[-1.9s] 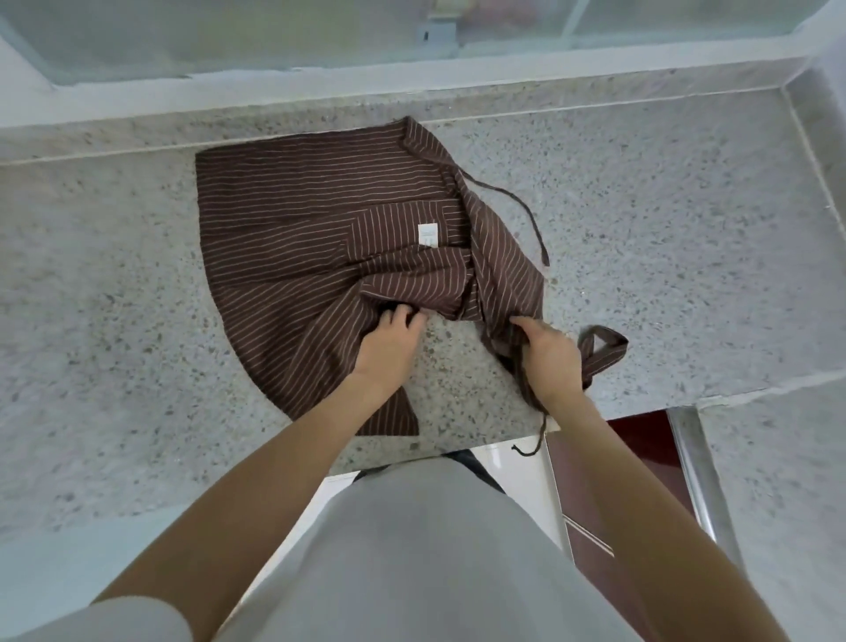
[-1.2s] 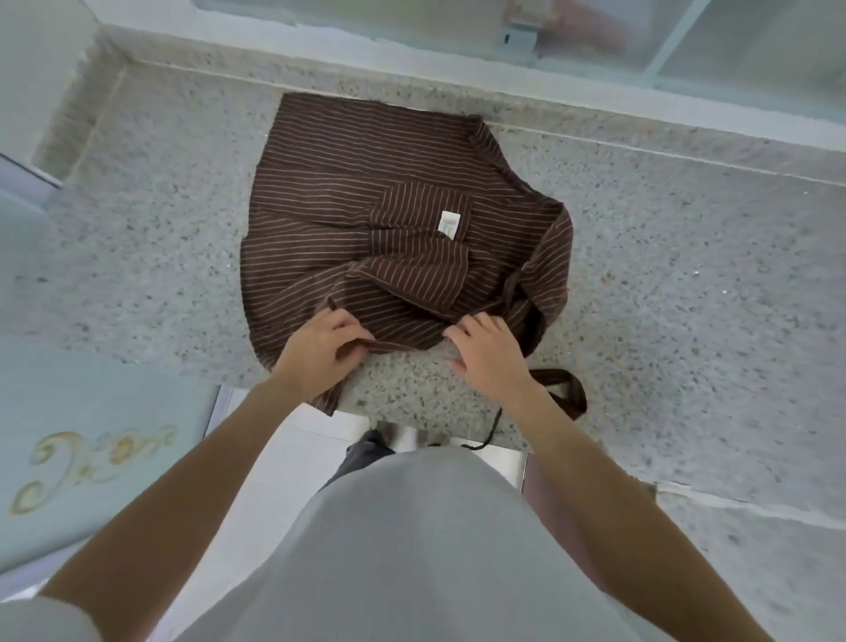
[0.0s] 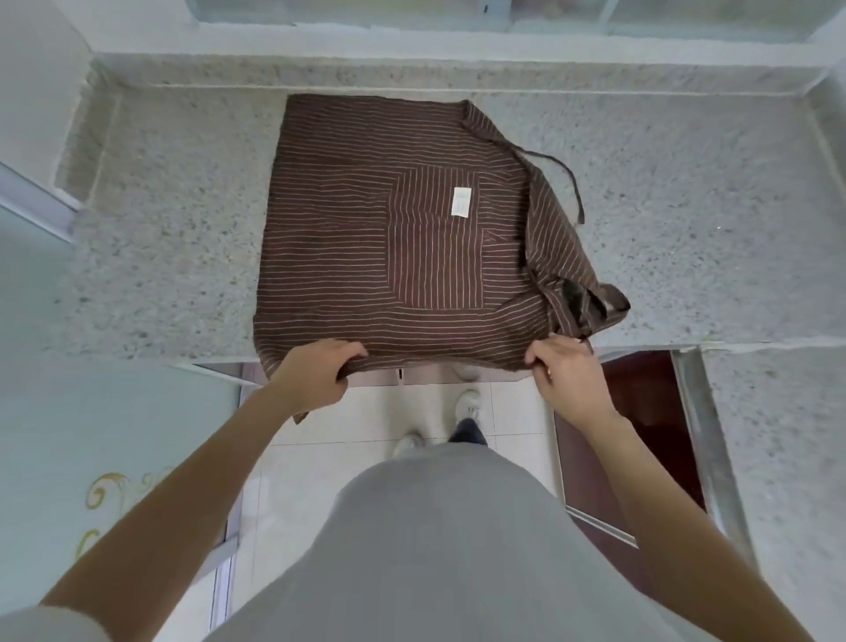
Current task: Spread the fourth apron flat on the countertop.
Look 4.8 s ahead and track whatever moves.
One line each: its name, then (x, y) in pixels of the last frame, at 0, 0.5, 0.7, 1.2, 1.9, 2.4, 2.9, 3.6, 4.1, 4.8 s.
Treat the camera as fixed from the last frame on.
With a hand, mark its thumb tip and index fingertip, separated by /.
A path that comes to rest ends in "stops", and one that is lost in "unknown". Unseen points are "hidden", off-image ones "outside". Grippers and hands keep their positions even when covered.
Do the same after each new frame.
brown striped apron: (423, 238) (427, 243) (433, 243) (449, 230) (470, 218) (460, 227) (475, 228) (460, 227) (460, 227) (448, 240)
left hand: (347, 374)/(364, 353) (450, 323)/(451, 307) (521, 293)/(507, 282) (595, 206)/(590, 209) (636, 240)/(620, 216) (616, 287)/(606, 266) (605, 277)/(607, 272) (615, 272)/(614, 238) (433, 339)/(421, 299) (379, 326)/(375, 324)
right hand: (543, 366)/(534, 365) (569, 324)/(585, 307) (584, 303)/(610, 295) (646, 269)/(643, 260) (666, 235)/(660, 241) (659, 246)/(654, 238) (739, 242)/(717, 232) (672, 292)/(667, 256) (502, 374)/(485, 340) (489, 312)/(494, 316)

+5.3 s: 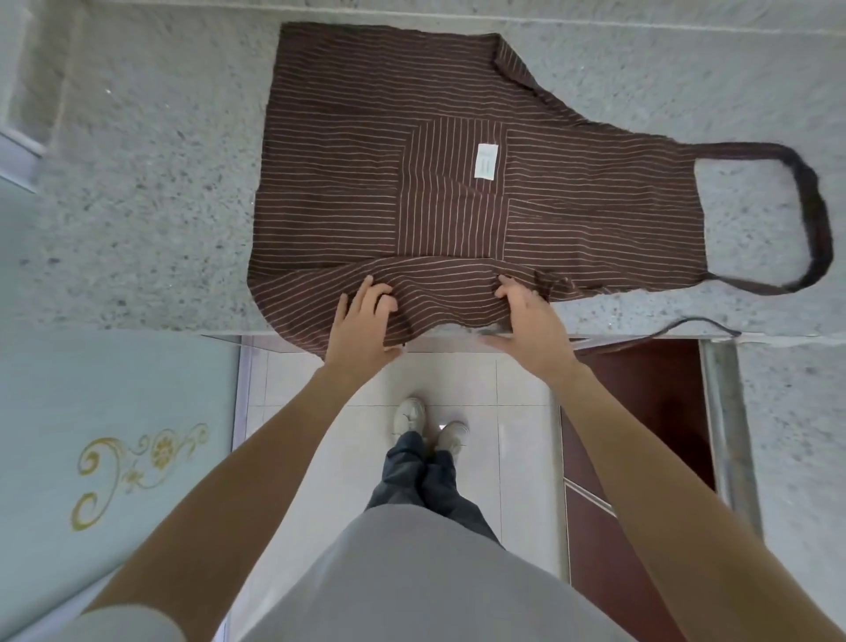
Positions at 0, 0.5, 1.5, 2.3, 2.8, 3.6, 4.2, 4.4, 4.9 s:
brown striped apron: (463, 192) (474, 201) (482, 174) (463, 167) (454, 167) (467, 148) (497, 155) (502, 142) (510, 149)
left hand: (403, 345)/(393, 311) (369, 324)/(358, 316) (310, 71)/(314, 56) (333, 46)/(326, 55) (316, 57)/(317, 46) (559, 174)/(554, 137) (586, 117)/(583, 124) (594, 139)/(601, 125) (577, 188)/(570, 136)
right hand: (484, 335)/(499, 300) (569, 314)/(562, 311) (608, 50)/(594, 62) (536, 49)/(538, 66) (526, 62)/(540, 66) (687, 226)/(712, 238) (732, 205)/(727, 213) (708, 219)/(717, 199) (732, 208)/(744, 206)

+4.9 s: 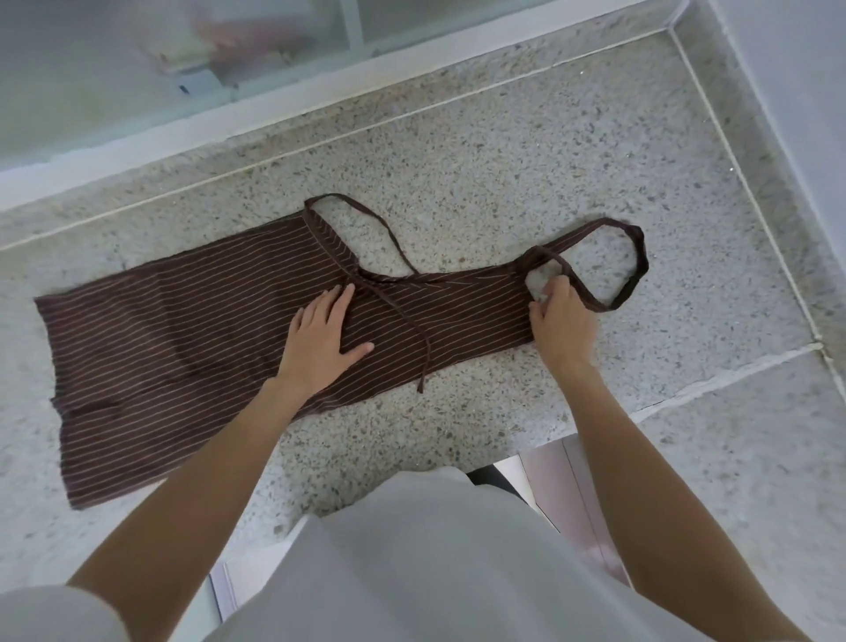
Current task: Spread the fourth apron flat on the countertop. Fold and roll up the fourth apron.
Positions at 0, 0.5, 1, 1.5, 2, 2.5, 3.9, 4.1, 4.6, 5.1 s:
brown striped apron: (278, 338) (282, 339) (294, 331) (273, 342) (278, 340) (247, 349) (248, 287) (245, 279) (246, 281) (222, 299)
left hand: (371, 339)/(347, 285) (415, 237)/(412, 224) (306, 394)/(297, 390) (203, 432)/(218, 409) (141, 472)/(113, 450) (115, 493)/(113, 476) (77, 314)/(75, 318) (76, 310)/(79, 310) (98, 307)/(96, 303) (293, 281)/(273, 244)
right hand: (536, 301)/(548, 294) (476, 339)/(469, 318) (389, 392)/(373, 391) (382, 384)/(365, 377) (292, 421)/(283, 389) (293, 436)/(293, 413) (330, 210)/(347, 208) (328, 196)/(336, 190) (342, 205)/(349, 194) (378, 223)/(385, 193)

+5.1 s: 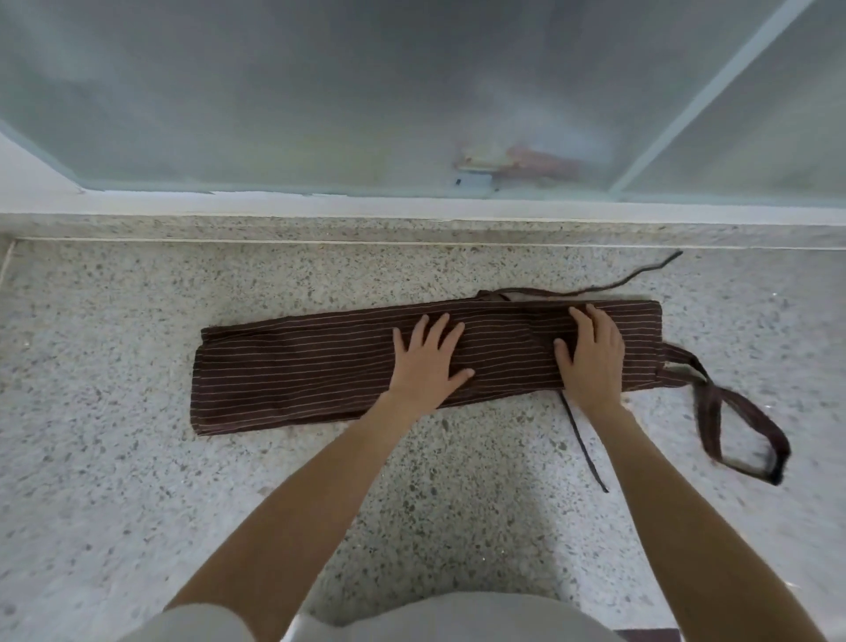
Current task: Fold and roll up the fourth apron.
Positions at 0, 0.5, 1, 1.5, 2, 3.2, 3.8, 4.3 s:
brown striped apron: (436, 357) (436, 357) (436, 357) (436, 357) (387, 380) (500, 381) (507, 382) (527, 384)
left hand: (470, 368)/(456, 323) (422, 392)/(413, 345) (411, 391)/(398, 345) (293, 404)/(289, 372) (202, 407)/(156, 389) (430, 404)/(409, 365) (397, 418)/(398, 381) (405, 437)/(413, 399)
right hand: (563, 340)/(578, 315) (625, 348)/(613, 320) (615, 347)/(617, 319) (352, 417)/(357, 386) (370, 426)/(375, 414) (567, 389)/(593, 365) (542, 384)/(568, 376) (615, 386)/(628, 382)

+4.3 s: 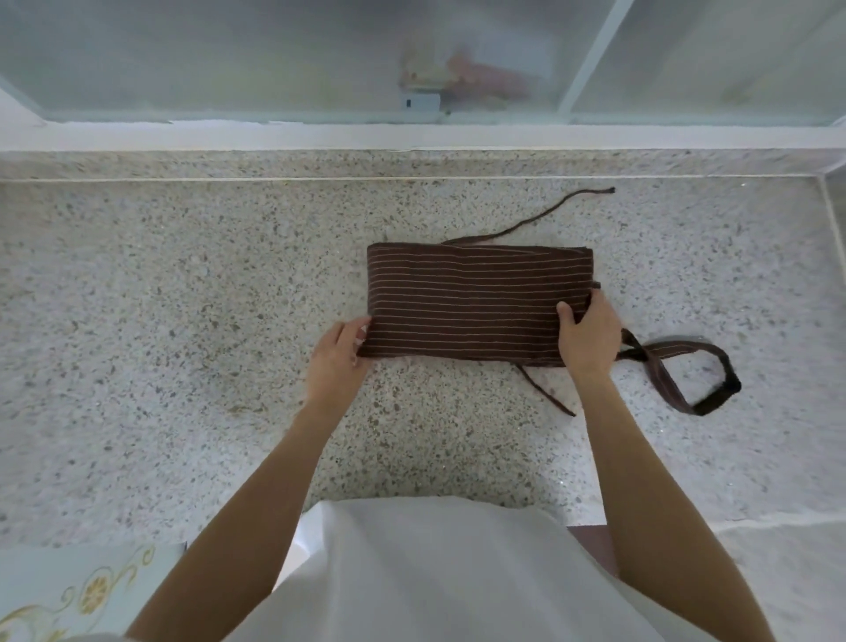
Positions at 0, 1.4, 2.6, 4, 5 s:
brown striped apron: (480, 302) (499, 322) (545, 303) (543, 325) (551, 299)
left hand: (365, 355)/(371, 318) (402, 412)/(420, 385) (540, 249)/(541, 234) (468, 349)/(494, 312) (528, 268)/(498, 265)
right hand: (562, 300)/(577, 298) (549, 363)/(538, 321) (585, 347)/(581, 362) (572, 391)/(580, 349) (597, 294)/(605, 298)

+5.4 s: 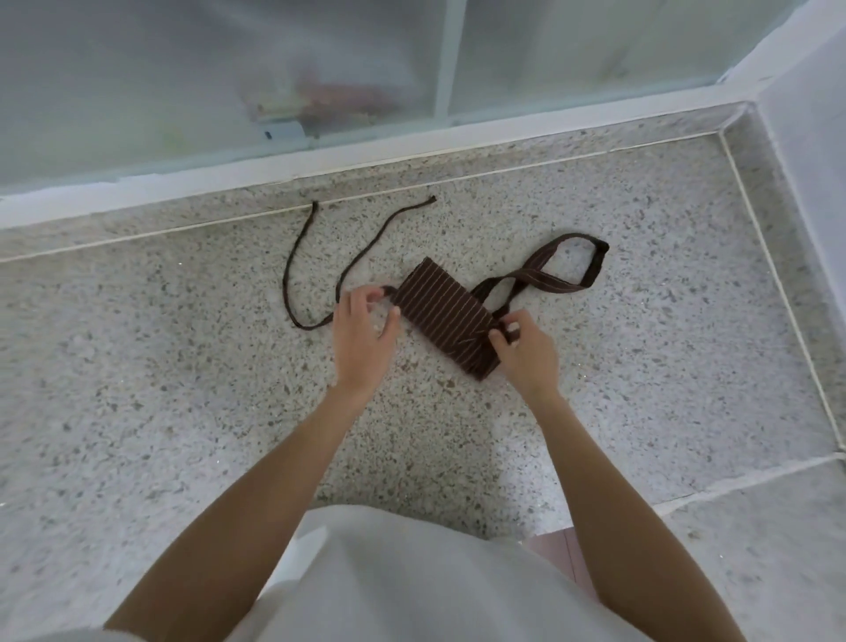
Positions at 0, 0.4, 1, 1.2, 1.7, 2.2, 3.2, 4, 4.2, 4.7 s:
brown striped apron: (449, 315) (416, 355) (409, 347) (401, 349) (407, 380) (417, 360) (447, 361) (442, 376) (471, 363) (387, 495)
left hand: (396, 307)/(382, 293) (407, 357)/(396, 341) (404, 375)/(397, 314) (386, 383)/(375, 319) (394, 404)/(392, 356) (405, 360)/(398, 336) (349, 422)/(342, 401) (376, 401)/(388, 406) (384, 420)/(382, 425) (377, 422)/(382, 407)
right hand: (493, 328)/(502, 321) (429, 394)/(446, 402) (414, 385)/(425, 315) (418, 381)/(415, 322) (419, 415)/(425, 361) (412, 383)/(434, 348) (444, 389)/(474, 355) (451, 409)/(467, 362) (483, 382)/(504, 360) (409, 509)/(388, 456)

